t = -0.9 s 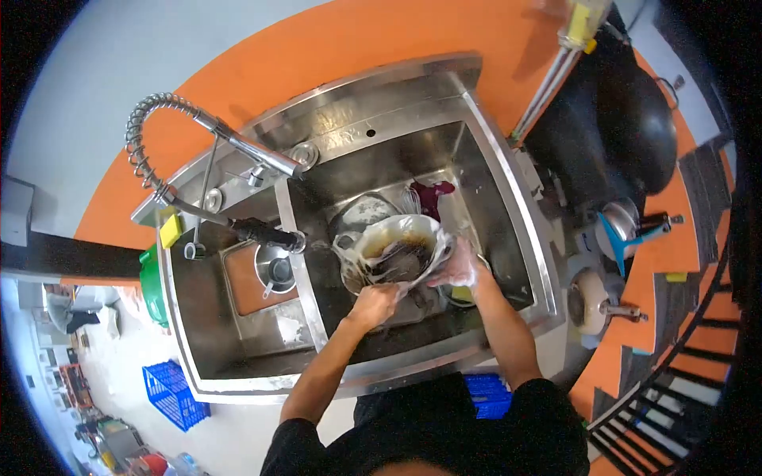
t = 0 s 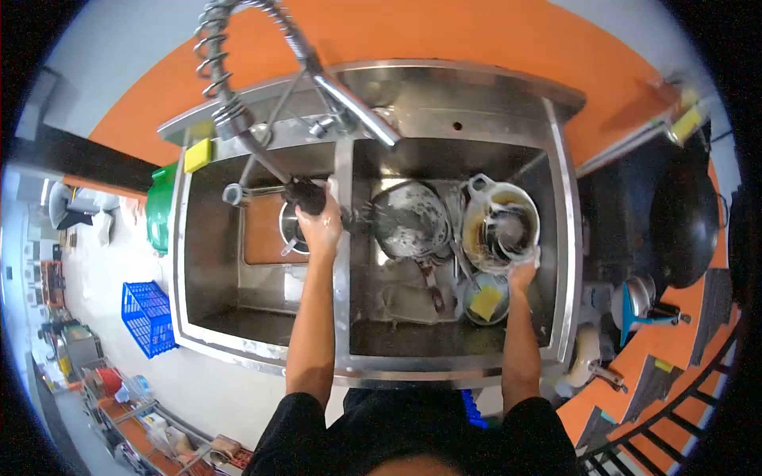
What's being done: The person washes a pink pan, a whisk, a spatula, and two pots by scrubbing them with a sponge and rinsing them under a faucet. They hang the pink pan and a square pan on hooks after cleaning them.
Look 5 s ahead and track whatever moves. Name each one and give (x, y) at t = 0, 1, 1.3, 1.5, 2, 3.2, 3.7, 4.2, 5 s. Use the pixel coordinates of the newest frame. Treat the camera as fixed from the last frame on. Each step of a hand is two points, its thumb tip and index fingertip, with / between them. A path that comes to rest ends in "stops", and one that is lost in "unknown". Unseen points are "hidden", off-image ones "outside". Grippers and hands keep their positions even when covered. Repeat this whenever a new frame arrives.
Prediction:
black faucet spray head on spring hose: (306, 196) (288, 223) (290, 228) (279, 222) (254, 197) (271, 235) (255, 214) (270, 191) hidden
left hand: (329, 186)/(324, 185) (292, 228)/(287, 238) (298, 234)/(294, 240) (302, 229)/(298, 226) (277, 243)/(304, 245) (303, 253)/(302, 258) (288, 232)/(282, 236) (314, 210)/(298, 206) (411, 225)/(375, 224)
right hand: (516, 258)/(534, 245) (290, 250)/(290, 248) (284, 235)/(281, 235) (292, 266)/(293, 267) (231, 221)/(249, 237) (289, 275)/(297, 258) (288, 276)/(297, 264) (512, 330)/(522, 318) (612, 382)/(615, 379)

